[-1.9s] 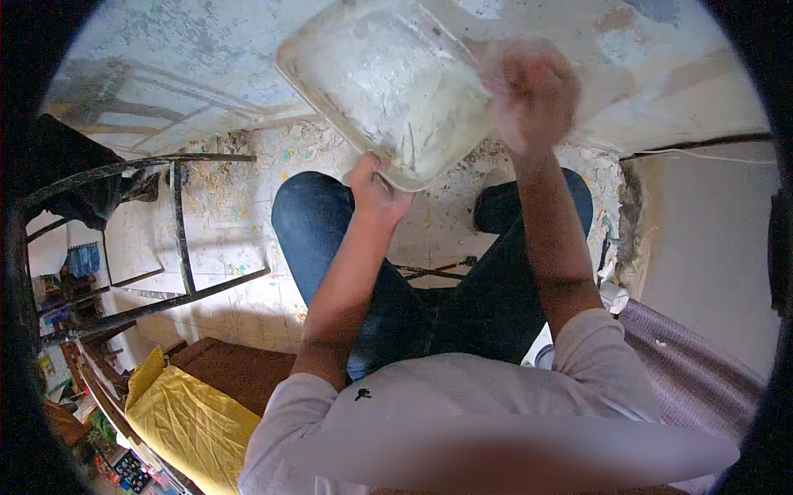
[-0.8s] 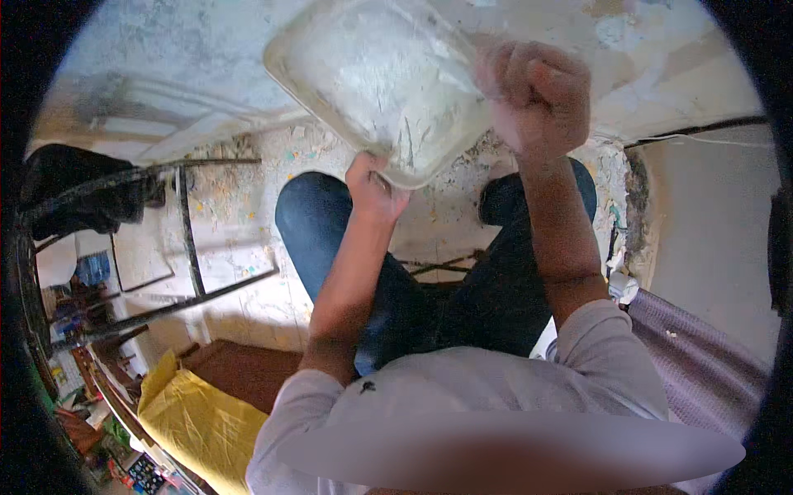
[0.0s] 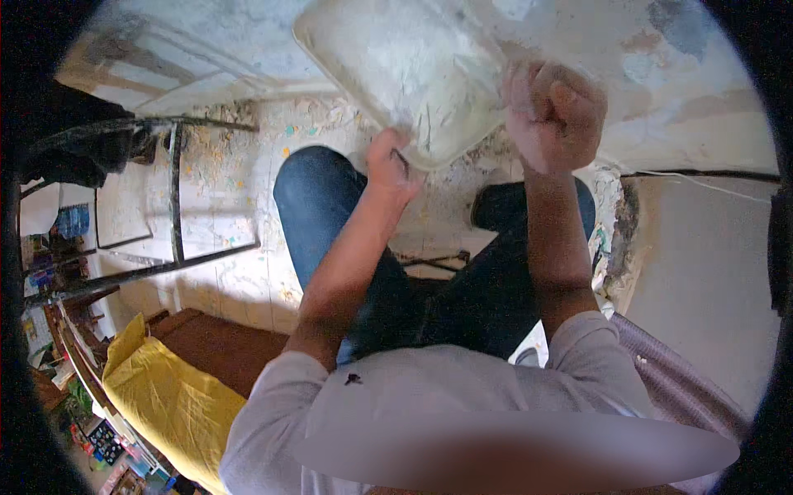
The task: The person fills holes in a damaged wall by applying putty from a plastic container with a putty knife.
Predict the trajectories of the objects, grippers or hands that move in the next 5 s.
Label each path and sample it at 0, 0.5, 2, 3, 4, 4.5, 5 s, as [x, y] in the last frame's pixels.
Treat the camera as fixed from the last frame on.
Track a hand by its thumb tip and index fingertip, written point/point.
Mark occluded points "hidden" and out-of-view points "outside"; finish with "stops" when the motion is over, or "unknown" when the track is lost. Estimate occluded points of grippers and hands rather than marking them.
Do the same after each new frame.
clear plastic putty container: [403, 69] [405, 69] [394, 66] [429, 59] [366, 54] [402, 56] [426, 63]
putty knife with wooden handle: [508, 89] [486, 88] [536, 79] [487, 57] [391, 147] [485, 96] [478, 97]
left hand: [408, 139]/[422, 102] [406, 132]/[426, 99] [391, 133]/[405, 91] [442, 148]/[431, 146] [414, 129]/[399, 128] [386, 122]/[403, 90] [453, 139]/[425, 140]
right hand: [545, 89]/[530, 112] [517, 89]/[510, 111] [622, 104]/[595, 120] [519, 71]/[520, 87] [421, 167]/[417, 157] [602, 94]/[569, 123] [564, 89]/[552, 121]

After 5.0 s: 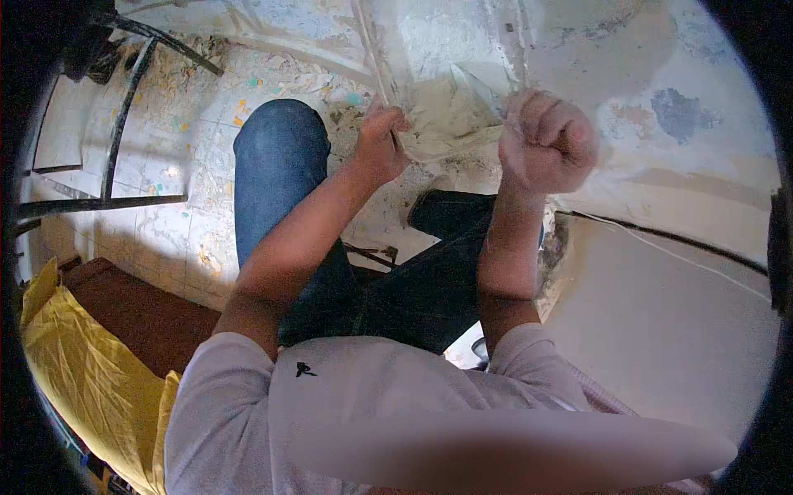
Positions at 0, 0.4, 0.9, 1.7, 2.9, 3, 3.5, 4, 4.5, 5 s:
clear plastic putty container: [444, 59] [444, 65] [453, 64] [452, 65] [462, 63] [458, 65] [448, 63] stops
putty knife with wooden handle: [506, 111] [520, 110] [557, 118] [523, 112] [470, 117] [471, 121] [452, 116] [443, 105] [481, 110] [476, 125]
left hand: [438, 137]/[414, 130] [437, 149]/[417, 133] [411, 114]/[417, 107] [399, 114]/[415, 100] [400, 96]/[423, 94] [397, 94]/[421, 92] [385, 73]/[423, 75] [385, 81]/[417, 78] [395, 95]/[420, 80] [398, 80]/[416, 79]
right hand: [588, 137]/[559, 155] [593, 135]/[564, 147] [601, 143]/[577, 155] [590, 150]/[560, 162] [477, 125]/[491, 121] [481, 121]/[486, 123] [474, 124]/[470, 132] [490, 96]/[454, 120] [517, 124]/[506, 132] [512, 135]/[482, 144]

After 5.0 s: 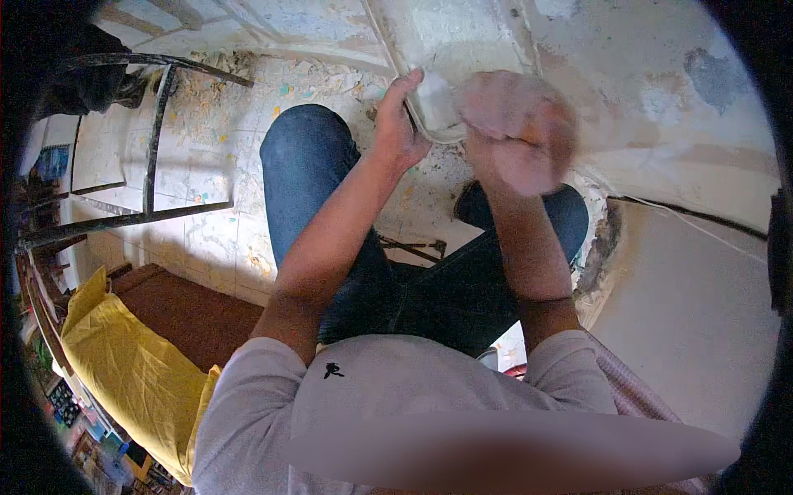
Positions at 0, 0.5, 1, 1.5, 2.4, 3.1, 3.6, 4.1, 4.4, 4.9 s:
putty knife with wooden handle: [483, 109] [485, 102] [469, 115] [456, 108] [477, 103] [511, 103] [503, 87] [545, 94] [520, 83] [554, 100]
left hand: [411, 72]/[431, 68] [403, 72]/[427, 66] [412, 88]/[436, 74] [418, 86]/[432, 84] [418, 92]/[448, 73] [413, 94]/[444, 69] [413, 94]/[448, 68] [407, 94]/[440, 67] [412, 96]/[450, 69] [407, 93]/[443, 67]
right hand: [523, 116]/[496, 129] [541, 108]/[518, 127] [518, 133]/[510, 142] [511, 113]/[498, 125] [543, 127]/[529, 123] [564, 117]/[546, 123] [566, 115]/[556, 125] [635, 140]/[609, 153] [613, 122]/[586, 137] [632, 131]/[610, 145]

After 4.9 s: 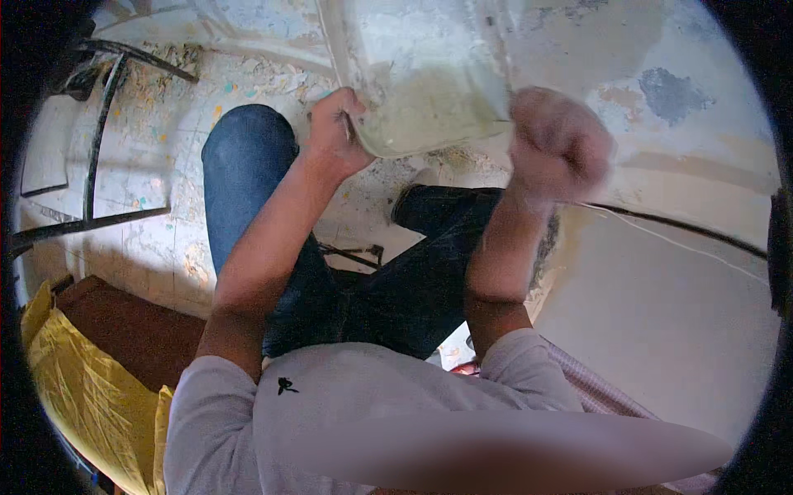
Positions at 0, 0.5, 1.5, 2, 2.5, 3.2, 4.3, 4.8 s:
clear plastic putty container: [416, 62] [414, 58] [420, 61] [413, 58] [388, 36] [363, 6] [355, 2] [336, 1]
putty knife with wooden handle: [508, 106] [500, 97] [514, 102] [510, 99] [472, 61] [454, 90] [474, 94] [508, 116]
left hand: [355, 92]/[394, 67] [362, 97]/[392, 73] [361, 102]/[391, 79] [359, 102]/[392, 77] [357, 78]/[383, 50] [321, 45]/[360, 25] [322, 52]/[353, 27] [308, 42]/[343, 17]
right hand: [586, 140]/[560, 151] [544, 113]/[532, 131] [594, 143]/[559, 144] [590, 135]/[551, 135] [500, 54]/[499, 50] [480, 117]/[474, 99] [502, 119]/[491, 113] [535, 144]/[532, 140]

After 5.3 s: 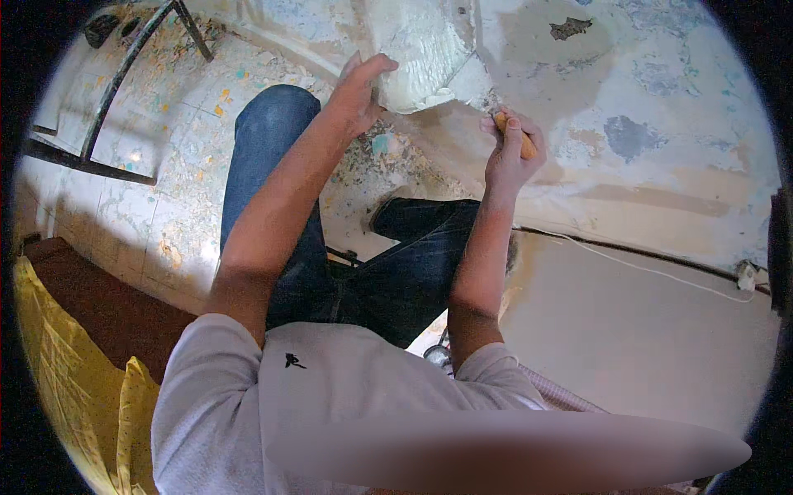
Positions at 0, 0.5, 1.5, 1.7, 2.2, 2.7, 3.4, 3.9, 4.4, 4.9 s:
clear plastic putty container: [419, 40] [411, 47] [403, 38] [400, 36] [397, 38] [401, 44] [397, 45] [400, 45] [402, 43] [424, 42]
putty knife with wooden handle: [494, 109] [460, 124] [437, 134] [450, 134] [548, 103] [566, 60] [574, 63] [583, 45] [568, 79] [438, 128]
left hand: [392, 62]/[396, 51] [412, 62]/[404, 55] [376, 53]/[394, 57] [375, 55]/[391, 57] [376, 56]/[384, 59] [381, 61]/[392, 64] [376, 65]/[386, 66] [382, 62]/[394, 66] [380, 63]/[390, 66] [393, 60]/[405, 60]
right hand: [513, 120]/[510, 117] [487, 129]/[481, 125] [448, 152]/[440, 138] [455, 153]/[449, 133] [547, 116]/[550, 103] [565, 83]/[571, 61] [574, 87]/[579, 66] [578, 69]/[586, 43] [564, 102]/[571, 74] [438, 156]/[440, 129]

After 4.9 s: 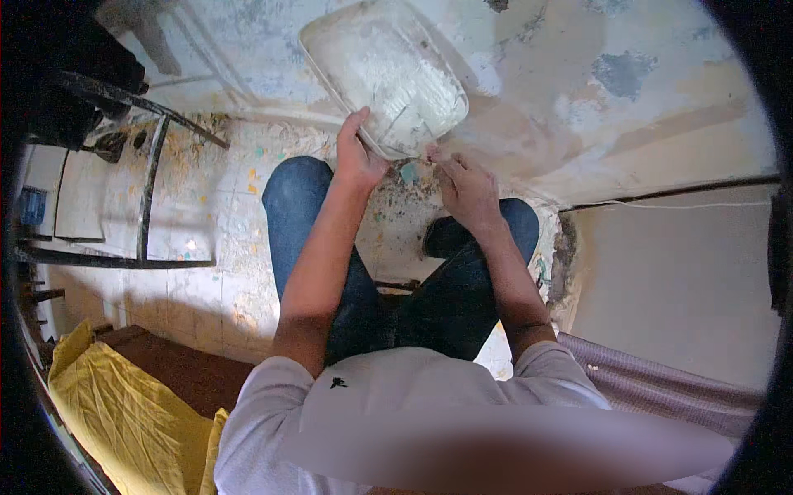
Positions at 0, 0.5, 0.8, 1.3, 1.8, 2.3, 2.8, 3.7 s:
clear plastic putty container: [384, 77] [364, 67] [379, 72] [381, 78] [379, 85] [357, 86] [364, 90] [364, 91]
putty knife with wooden handle: [430, 148] [476, 176] [457, 152] [469, 136] [440, 152] [496, 106] [520, 56] [530, 16]
left hand: [364, 106]/[379, 99] [340, 101]/[358, 87] [348, 105]/[368, 88] [362, 103]/[367, 93] [380, 101]/[373, 94] [357, 101]/[352, 95] [366, 109]/[357, 105] [368, 115]/[357, 110]
right hand: [441, 174]/[432, 149] [482, 191]/[472, 176] [467, 160]/[455, 155] [479, 149]/[480, 124] [450, 161]/[439, 138] [512, 127]/[501, 105] [522, 72]/[526, 54] [547, 36]/[537, 22]

